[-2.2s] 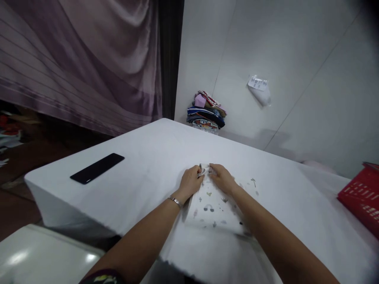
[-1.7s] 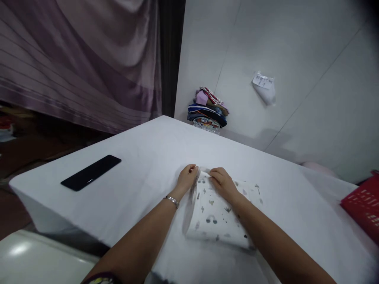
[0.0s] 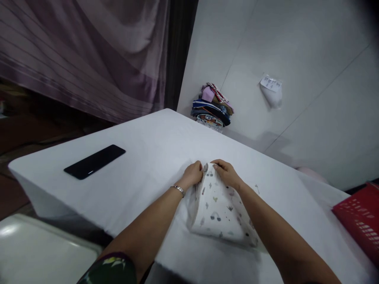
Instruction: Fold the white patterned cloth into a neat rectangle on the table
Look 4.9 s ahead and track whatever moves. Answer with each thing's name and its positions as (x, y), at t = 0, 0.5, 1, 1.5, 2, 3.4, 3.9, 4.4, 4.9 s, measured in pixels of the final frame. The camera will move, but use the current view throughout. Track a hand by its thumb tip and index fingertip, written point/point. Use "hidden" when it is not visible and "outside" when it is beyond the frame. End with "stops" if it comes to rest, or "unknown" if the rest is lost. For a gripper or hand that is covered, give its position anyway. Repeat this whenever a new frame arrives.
white patterned cloth: (222, 207) (222, 208) (221, 205) (226, 205) (226, 203) (235, 184) (236, 185) (238, 188) (238, 188)
left hand: (202, 171)/(202, 171) (204, 170)/(205, 167) (206, 160)/(205, 165) (209, 166)/(204, 163) (207, 166)/(204, 161) (203, 195)/(215, 187) (215, 193)/(215, 190) (216, 196)/(215, 197) (213, 200)/(216, 197)
right hand: (215, 166)/(211, 166) (210, 167)/(206, 167) (209, 167)/(204, 164) (237, 177)/(237, 173) (246, 183)/(248, 180) (261, 219)/(253, 205) (258, 208)/(252, 205) (264, 211)/(259, 214) (264, 219)/(258, 212)

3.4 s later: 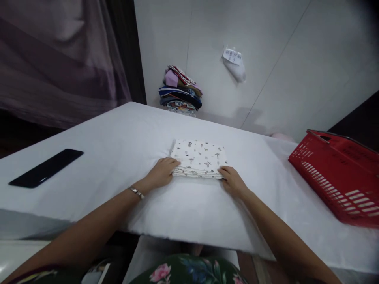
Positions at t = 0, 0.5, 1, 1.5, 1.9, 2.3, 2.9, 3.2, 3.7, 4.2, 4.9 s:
left hand: (170, 174)/(181, 165) (180, 170)/(181, 168) (180, 172)/(180, 173) (178, 176)/(182, 173) (178, 176)/(180, 173) (184, 173)/(182, 173) (182, 174)/(182, 173) (179, 171)/(181, 173) (186, 175)/(184, 176) (194, 174)/(191, 163) (175, 160)/(171, 161)
right hand: (225, 180)/(217, 171) (220, 172)/(217, 172) (224, 173)/(222, 176) (225, 180)/(221, 175) (223, 181)/(221, 175) (221, 177)/(219, 173) (222, 177)/(219, 174) (224, 178)/(220, 175) (224, 182)/(219, 179) (219, 170)/(215, 168) (208, 167)/(211, 159)

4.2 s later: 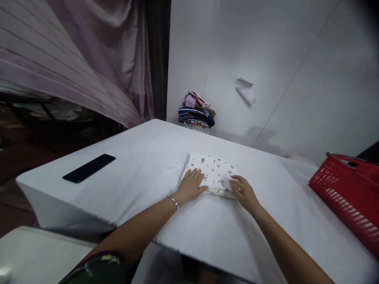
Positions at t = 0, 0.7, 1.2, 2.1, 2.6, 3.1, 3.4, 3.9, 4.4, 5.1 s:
left hand: (207, 187)/(205, 176) (190, 172)/(187, 172) (192, 173)/(186, 173) (186, 173)/(183, 176) (201, 172)/(199, 163) (201, 174)/(197, 166) (204, 169)/(200, 163) (205, 161)/(201, 155) (203, 184)/(203, 180) (204, 187)/(205, 186)
right hand: (232, 185)/(228, 183) (221, 182)/(223, 174) (221, 181)/(223, 174) (221, 181)/(223, 174) (220, 182)/(223, 174) (223, 169)/(227, 163) unknown

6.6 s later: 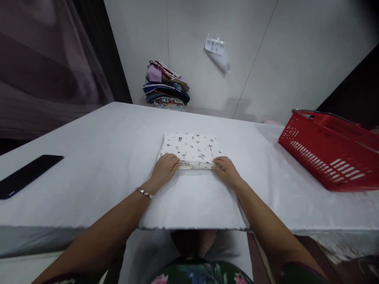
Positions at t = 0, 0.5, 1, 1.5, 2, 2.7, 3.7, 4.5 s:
left hand: (181, 163)/(181, 164) (183, 167)/(183, 163) (181, 165)/(181, 165) (182, 166)/(182, 164) (182, 165)/(182, 164) (181, 164)/(181, 165) (162, 159)/(157, 163) (156, 157)/(155, 163)
right hand: (214, 166)/(211, 164) (216, 165)/(213, 164) (222, 160)/(220, 159) (226, 155)/(227, 166) (221, 167)/(223, 162) (223, 162)/(223, 163) (222, 165)/(223, 160) (215, 168)/(213, 163)

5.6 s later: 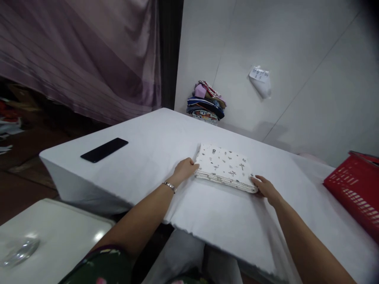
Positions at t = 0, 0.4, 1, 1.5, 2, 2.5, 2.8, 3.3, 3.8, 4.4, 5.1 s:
left hand: (198, 166)/(193, 167) (198, 166)/(195, 166) (198, 167)/(195, 160) (195, 171)/(196, 162) (214, 162)/(211, 152) unknown
right hand: (251, 177)/(253, 176) (248, 178)/(252, 178) (246, 176)/(250, 172) (248, 182)/(254, 176) (233, 165)/(236, 156) (234, 166)/(237, 160) (239, 158)/(239, 154) (239, 159)/(241, 155) (251, 178)/(256, 176) (251, 183)/(255, 179) (253, 191)/(255, 183)

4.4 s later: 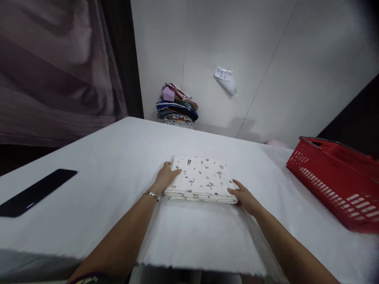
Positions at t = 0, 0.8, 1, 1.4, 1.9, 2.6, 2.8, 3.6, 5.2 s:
white patterned cloth: (200, 178) (200, 182) (199, 186) (195, 186) (196, 186) (199, 191) (199, 184) (201, 183) (204, 196)
left hand: (180, 170)/(170, 163) (174, 185)/(165, 174) (172, 185)/(160, 176) (167, 186)/(157, 178) (164, 188)/(157, 178) (164, 184)/(159, 173) (167, 164)/(162, 153) (184, 194)/(181, 181) (192, 183)/(184, 183)
right hand: (228, 187)/(232, 180) (230, 196)/(233, 184) (229, 203)/(233, 188) (211, 190)/(211, 176) (200, 180)/(200, 169) unknown

